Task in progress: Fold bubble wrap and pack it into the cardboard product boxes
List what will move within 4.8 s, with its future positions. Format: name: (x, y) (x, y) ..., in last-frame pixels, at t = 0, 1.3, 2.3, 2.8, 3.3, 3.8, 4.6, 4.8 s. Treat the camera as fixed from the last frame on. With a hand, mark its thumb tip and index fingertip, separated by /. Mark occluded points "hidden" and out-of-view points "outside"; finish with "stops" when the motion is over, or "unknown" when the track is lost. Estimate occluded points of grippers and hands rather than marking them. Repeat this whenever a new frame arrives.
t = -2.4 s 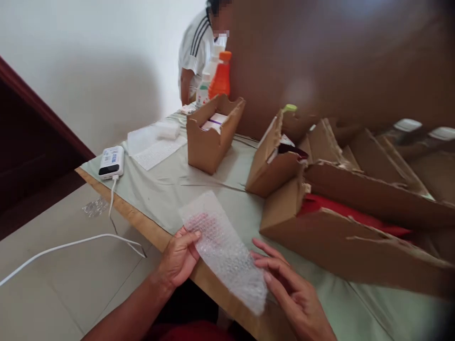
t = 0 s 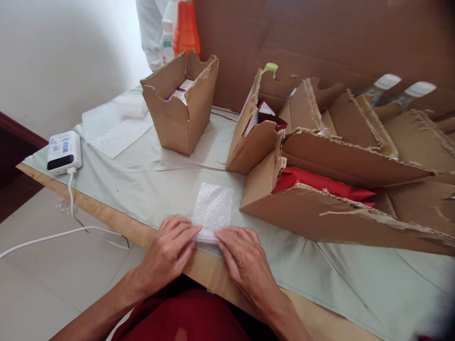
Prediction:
cardboard box with red snack bags: (334, 199) (334, 199) (335, 214) (336, 228) (328, 203) (251, 208) (180, 181) (178, 176)
short bubble wrap sheet: (212, 216) (219, 225) outside (284, 192) (291, 189) (212, 210) (154, 198) (164, 199)
left hand: (191, 240)/(204, 229) (200, 237)/(202, 222) (279, 213)/(310, 210) (281, 216)/(306, 212) (268, 204)/(253, 161) (223, 228)/(209, 217) (162, 234)/(149, 207) (172, 241)/(146, 208)
right hand: (223, 240)/(211, 236) (229, 234)/(222, 225) outside (297, 193)/(269, 196) (436, 272)/(449, 249) (326, 257)/(317, 238) (229, 183)/(241, 156) (226, 166)/(241, 140)

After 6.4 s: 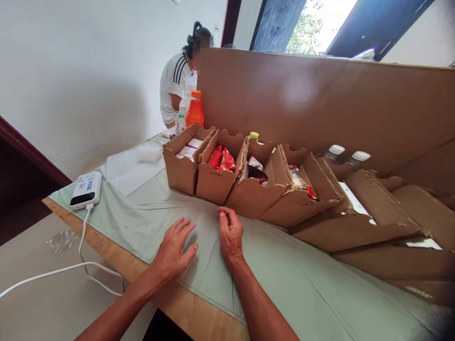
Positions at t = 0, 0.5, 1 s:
cardboard box with white and purple packs: (188, 158) (184, 157) (176, 196)
left hand: (194, 245)/(198, 227) (171, 246)/(178, 233) (130, 236)/(118, 218)
right hand: (222, 212)/(218, 210) (182, 163)/(180, 155) (198, 219)/(196, 225)

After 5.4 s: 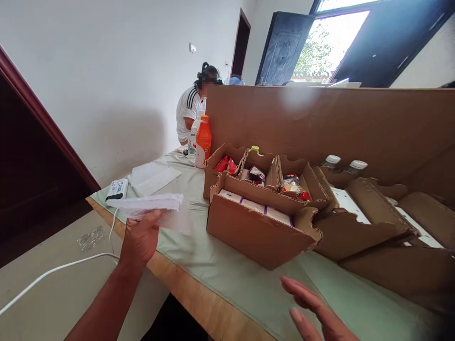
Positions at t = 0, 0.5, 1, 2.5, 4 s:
long bubble wrap sheet: (151, 207) (157, 263) (238, 276) (269, 300) (244, 280)
left hand: (161, 207)/(157, 195) (150, 220)/(160, 224) (200, 237)/(197, 231) (229, 290)/(238, 292) (232, 278)/(238, 273)

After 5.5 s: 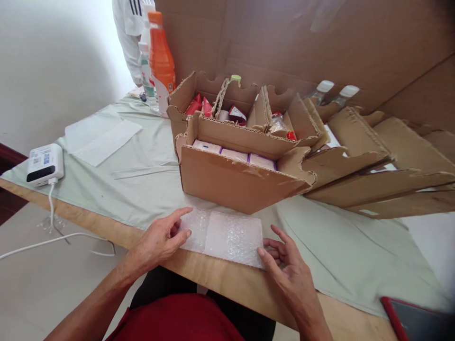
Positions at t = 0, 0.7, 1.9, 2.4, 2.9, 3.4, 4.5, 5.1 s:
long bubble wrap sheet: (220, 235) (219, 237) (219, 237) (221, 236) (222, 237) (217, 235) (238, 249) (257, 152)
left hand: (187, 229)/(191, 211) (185, 231)/(192, 229) (183, 231)/(189, 229) (185, 230)/(189, 229) (183, 231)/(190, 229) (183, 231)/(190, 228) (185, 235)/(198, 237) (205, 133)/(211, 138)
right hand: (261, 245)/(269, 226) (244, 248)/(242, 229) (259, 239)/(262, 243) (261, 239)/(259, 237) (262, 235)/(265, 229) (239, 251)/(230, 248) (290, 264)/(295, 238) (310, 154)/(307, 145)

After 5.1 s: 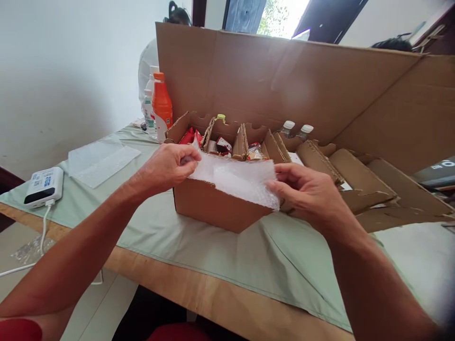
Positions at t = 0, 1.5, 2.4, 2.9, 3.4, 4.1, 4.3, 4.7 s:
cardboard box with white and purple packs: (226, 197) (226, 197) (170, 197) (147, 192) (122, 178) (152, 136) (158, 137) (162, 136)
long bubble wrap sheet: (233, 177) (234, 180) (171, 185) (146, 183) (117, 173) (150, 130) (156, 128) (161, 127)
left hand: (193, 162)/(198, 165) (208, 168)/(201, 179) (136, 208)/(126, 189) (117, 215)/(88, 196) (120, 215)/(70, 203) (160, 164)/(125, 149) (163, 164)/(136, 151) (166, 172)/(145, 155)
right hand: (271, 179)/(269, 172) (266, 179)/(254, 181) (223, 224)/(229, 199) (193, 200)/(195, 181) (159, 182)/(166, 161) (163, 196)/(159, 190) (164, 195)/(158, 192) (165, 194)/(155, 184)

